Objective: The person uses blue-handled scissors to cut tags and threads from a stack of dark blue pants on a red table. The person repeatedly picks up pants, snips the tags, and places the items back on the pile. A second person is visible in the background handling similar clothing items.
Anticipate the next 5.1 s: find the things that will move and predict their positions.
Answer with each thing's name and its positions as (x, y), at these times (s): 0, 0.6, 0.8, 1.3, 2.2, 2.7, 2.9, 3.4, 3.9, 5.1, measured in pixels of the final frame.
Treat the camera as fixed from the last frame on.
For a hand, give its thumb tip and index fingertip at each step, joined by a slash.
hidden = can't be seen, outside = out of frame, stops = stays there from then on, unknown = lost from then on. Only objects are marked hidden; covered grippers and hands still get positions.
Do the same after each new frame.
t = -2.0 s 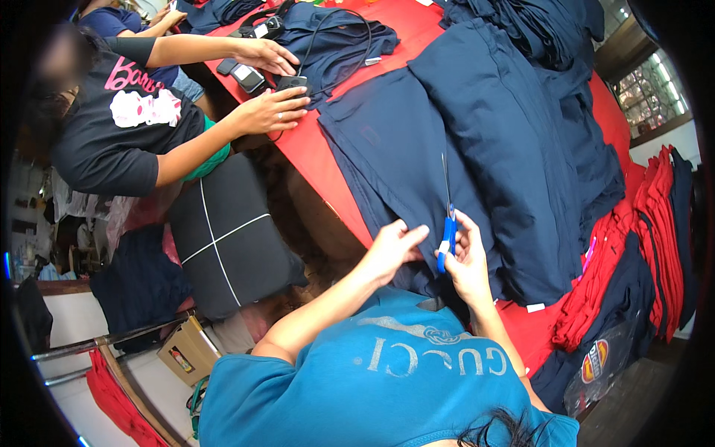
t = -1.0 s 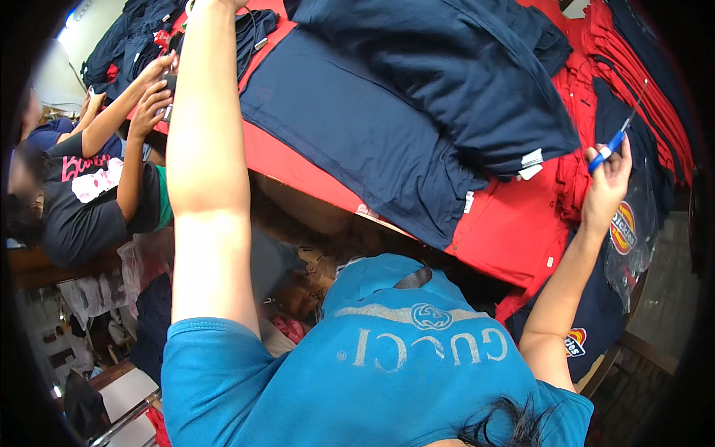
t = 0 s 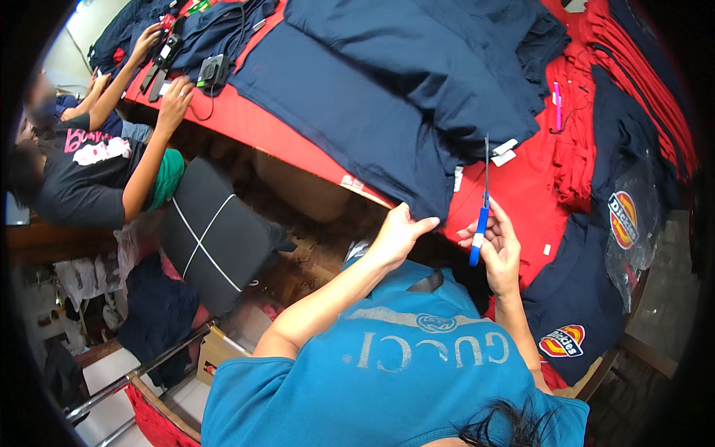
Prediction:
blue-handled scissors: (484, 210) (438, 225) (438, 222) (438, 226) (440, 214) (436, 210) (438, 206) (431, 201) (436, 151) (527, 93)
dark blue pants: (352, 123) (358, 102) (363, 101) (365, 103) (365, 107) (364, 106) (361, 103) (349, 92) (317, 98) (408, 29)
left hand: (430, 210)/(428, 204) (401, 182)/(400, 154) (406, 184)/(404, 154) (404, 183)/(405, 158) (420, 205)/(411, 167) (410, 192)/(408, 167) (406, 184)/(402, 162) (404, 183)/(398, 153) (417, 197)/(416, 184) outside
right hand: (476, 240)/(485, 200) (447, 263)/(455, 225) (446, 259)/(455, 220) (448, 262)/(454, 223) (451, 249)/(449, 211) (448, 244)/(447, 204) (452, 240)/(446, 206) (447, 229)/(437, 200) (436, 194)/(449, 144) (530, 119)/(541, 97)

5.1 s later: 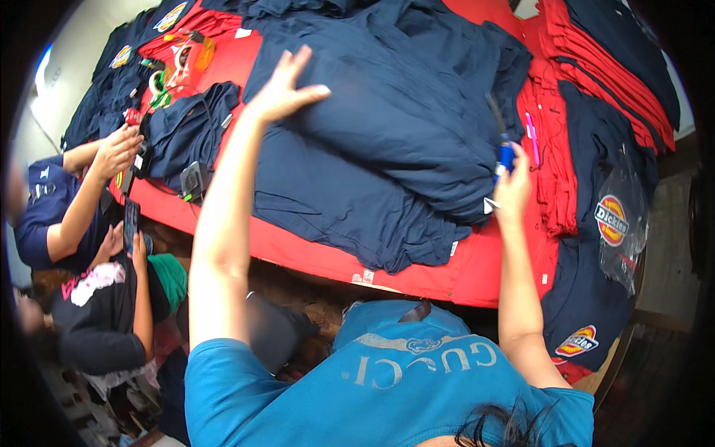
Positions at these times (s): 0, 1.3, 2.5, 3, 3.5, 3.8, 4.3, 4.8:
blue-handled scissors: (504, 145) (462, 125) (443, 233) (441, 225) (438, 225) (439, 224) (444, 207) (451, 184)
black smartphone: (132, 223) (132, 223) (132, 223) (132, 223) (246, 329) (252, 357) outside outside
dark blue pants: (385, 123) (403, 122) (413, 133) stops
left hand: (318, 84)/(300, 46) (442, 157)/(444, 137) (403, 247)/(401, 229) (265, 290)/(281, 262) (214, 337)/(215, 271) (212, 344)/(218, 281) (255, 422)/(250, 377) outside
right hand: (511, 170)/(518, 146) (468, 147)/(476, 122) (451, 261)/(445, 230) (453, 247)/(453, 224) (451, 243)/(450, 222) (453, 240)/(452, 220) (460, 220)/(454, 199) (461, 196)/(454, 176)

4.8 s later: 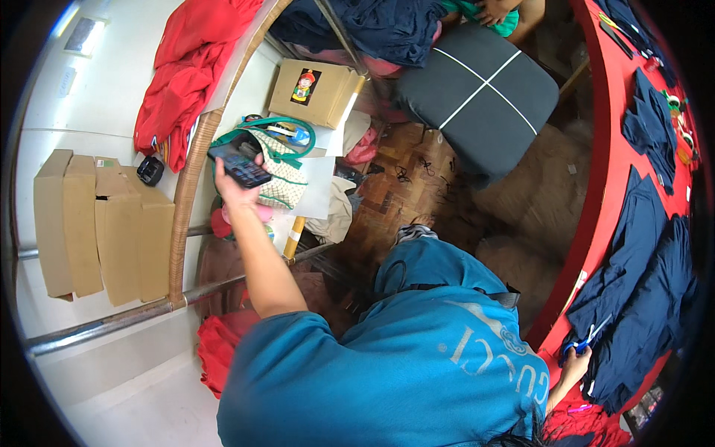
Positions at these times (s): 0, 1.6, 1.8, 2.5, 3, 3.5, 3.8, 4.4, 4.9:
blue-handled scissors: (584, 343) (562, 332) (564, 341) (567, 345) (570, 347) (571, 348) (568, 346) (574, 340) (581, 333)
dark blue pants: (617, 263) (616, 265) (624, 281) (627, 287) (627, 290) (625, 289) (626, 293) (626, 288) (628, 284)
left hand: (217, 158)/(244, 148) (600, 298)/(596, 287) (601, 314)/(602, 312) (600, 326)/(604, 322) (594, 333)/(600, 329) (595, 328)/(603, 322) (593, 337)/(602, 328) (599, 327)/(609, 317) (606, 318)/(613, 309)
right hand: (575, 350)/(587, 345) (543, 343)/(558, 340) (542, 352)/(562, 352) (548, 358)/(566, 352) (549, 361)/(568, 356) (550, 363)/(571, 356) (550, 363)/(566, 352) (556, 358)/(571, 346) (565, 351)/(580, 341)

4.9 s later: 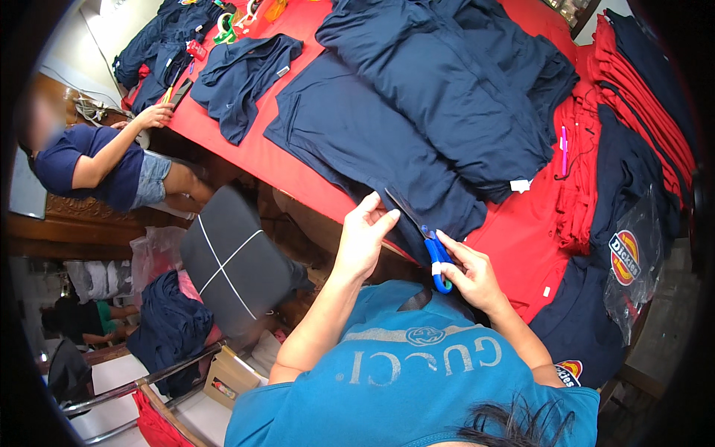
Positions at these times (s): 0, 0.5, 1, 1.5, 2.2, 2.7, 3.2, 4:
blue-handled scissors: (428, 236) (415, 228) (398, 210) (391, 200) (372, 182) (364, 171) (353, 163) (370, 157)
dark blue pants: (378, 151) (368, 149) (365, 145) (365, 142) (359, 134) (358, 130) (352, 128) (363, 139)
left hand: (401, 213)/(399, 189) (390, 213)/(384, 184) (372, 196)/(369, 167) (367, 191)/(362, 160) (347, 169)/(344, 146) (341, 159)/(337, 134) (330, 154)/(325, 131) (274, 103)/(287, 102)
right hand: (444, 265)/(440, 234) (429, 258)/(426, 223) (411, 241)/(411, 206) (405, 228)/(401, 203) (387, 210)/(385, 179) (378, 198)/(377, 170) (366, 186)/(363, 163) (374, 186)/(374, 153)

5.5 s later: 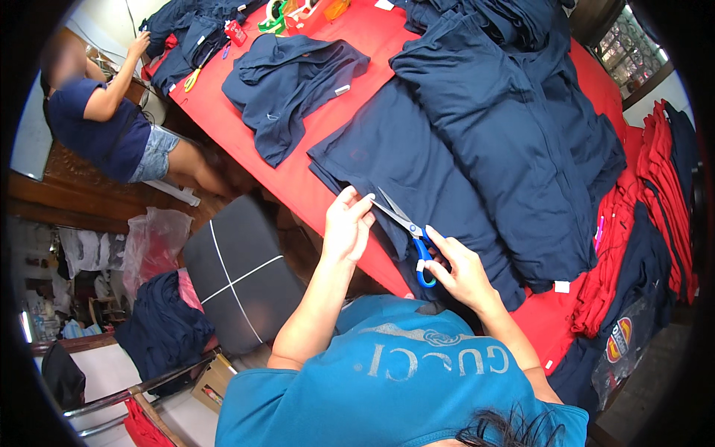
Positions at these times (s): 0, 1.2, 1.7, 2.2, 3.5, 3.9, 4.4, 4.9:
blue-handled scissors: (416, 232) (391, 190) (395, 190) (411, 166) (425, 176) (453, 292) (558, 268) (496, 289)
dark blue pants: (416, 190) (421, 179) (420, 178) (423, 192) (405, 187) (415, 188) (496, 154) (496, 154)
left hand: (369, 199)/(367, 183) (367, 175)/(364, 153) (359, 160)/(359, 145) (370, 171)/(363, 149) (320, 136)/(311, 132) (324, 84)/(320, 87) (389, 176)/(376, 179) (365, 188)/(353, 195)
right hand: (428, 265)/(429, 228) (405, 223)/(403, 186) (406, 220)/(405, 180) (408, 205)/(418, 162) (432, 213)/(430, 178) (467, 307)/(464, 275) (550, 284)/(566, 251) (495, 311)/(501, 284)

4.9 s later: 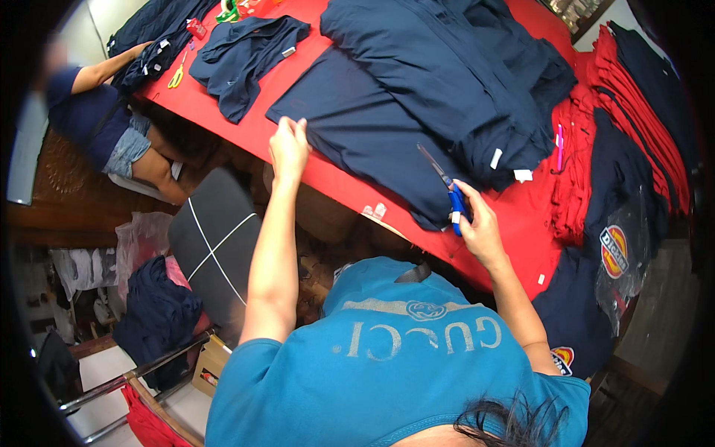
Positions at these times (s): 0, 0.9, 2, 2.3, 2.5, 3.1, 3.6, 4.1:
blue-handled scissors: (452, 190) (456, 247) (451, 264) (448, 263) (448, 262) (448, 263) (447, 257) (445, 248)
dark blue pants: (369, 134) (389, 161) (394, 165) (398, 167) (399, 167) (396, 164) (394, 160) (395, 153)
left hand: (311, 122)/(304, 132) (420, 256)/(413, 247) (411, 232)/(412, 227) (416, 231)/(415, 221) (421, 235)/(420, 219) (424, 236)/(423, 216) (422, 230)/(422, 208) (421, 223)/(420, 210)
right hand: (459, 215)/(456, 182) (458, 275)/(461, 246) (458, 297)/(465, 263) (453, 295)/(462, 261) (452, 295)/(460, 260) (456, 294)/(460, 262) (458, 284)/(455, 254) (456, 275)/(452, 246)

